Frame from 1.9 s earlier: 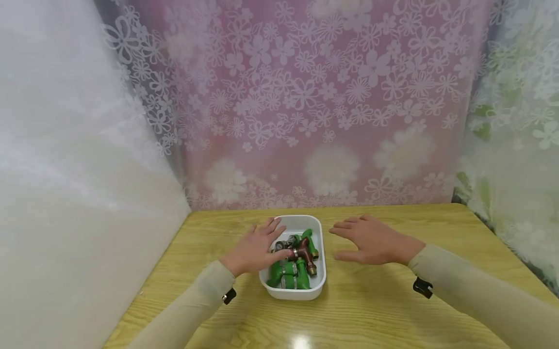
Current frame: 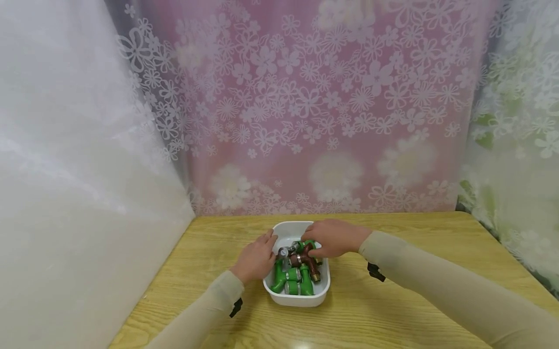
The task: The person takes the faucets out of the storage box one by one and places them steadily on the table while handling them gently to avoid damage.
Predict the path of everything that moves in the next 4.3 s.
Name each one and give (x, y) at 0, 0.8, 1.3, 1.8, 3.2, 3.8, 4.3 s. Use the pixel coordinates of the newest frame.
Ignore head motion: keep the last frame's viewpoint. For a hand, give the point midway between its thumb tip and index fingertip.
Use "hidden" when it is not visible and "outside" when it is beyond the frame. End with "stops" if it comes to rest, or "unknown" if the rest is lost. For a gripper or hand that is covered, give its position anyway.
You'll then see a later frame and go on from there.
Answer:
silver metal faucet: (285, 254) (285, 252) (285, 253) (284, 254) (309, 238) (330, 234) (346, 242)
right hand: (311, 248) (290, 251) (288, 255) (289, 255) (315, 241) (339, 238) (355, 245)

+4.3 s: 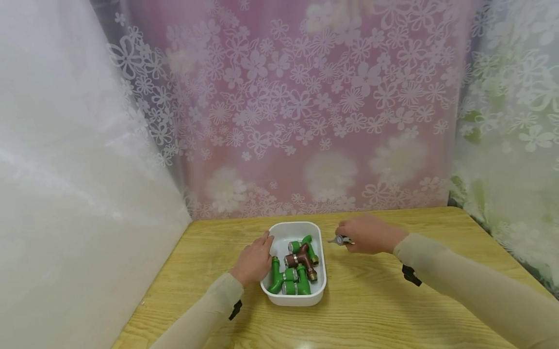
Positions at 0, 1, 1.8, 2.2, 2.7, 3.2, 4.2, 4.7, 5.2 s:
silver metal faucet: (341, 240) (340, 251) (338, 252) (333, 253) (330, 254) (329, 254) (334, 257) stops
right hand: (349, 243) (349, 252) (349, 256) (343, 256) (339, 257) (336, 257) (333, 247) (325, 236) (308, 245)

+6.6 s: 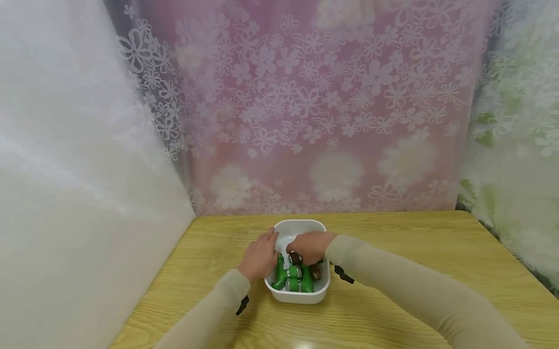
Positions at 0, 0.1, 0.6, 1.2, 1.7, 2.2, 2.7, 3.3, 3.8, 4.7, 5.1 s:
brown faucet: (305, 261) (306, 260) (306, 256) (309, 247) (315, 237) (337, 234) (360, 244) (363, 257) stops
right hand: (300, 260) (302, 258) (304, 254) (306, 245) (310, 234) (333, 233) (357, 244) (362, 254) (362, 255) (361, 252) (356, 243)

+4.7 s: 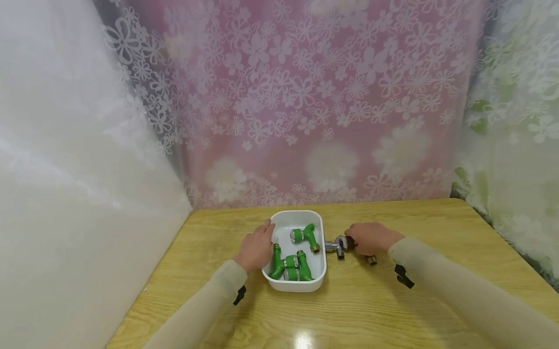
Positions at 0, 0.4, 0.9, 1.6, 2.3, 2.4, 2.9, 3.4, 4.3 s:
right hand: (356, 243) (352, 234) (328, 225) (305, 226) (301, 231) (302, 232) (301, 235) (300, 238) (289, 229)

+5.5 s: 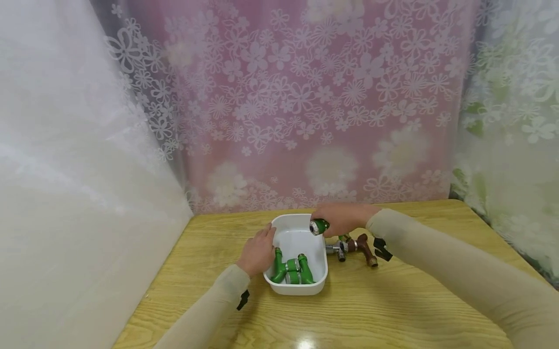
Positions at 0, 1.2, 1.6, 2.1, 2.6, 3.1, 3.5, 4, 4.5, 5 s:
green faucet: (328, 229) (377, 235) (387, 239) (388, 245) (388, 245) (388, 244) (387, 244) (388, 244) (386, 243) (378, 237)
right hand: (322, 231) (373, 234) (384, 237) (385, 242) (384, 241) (383, 241) (382, 242) (382, 241) (382, 240) (363, 232)

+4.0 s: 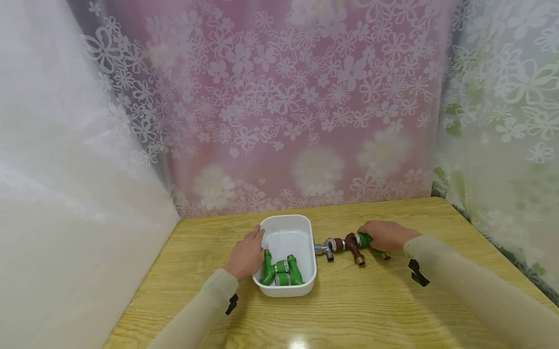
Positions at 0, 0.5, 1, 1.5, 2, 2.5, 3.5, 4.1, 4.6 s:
green faucet: (371, 242) (370, 242) (360, 237) stops
right hand: (369, 240) (368, 238) (350, 231) (320, 235) (299, 252) (293, 273) (296, 275) stops

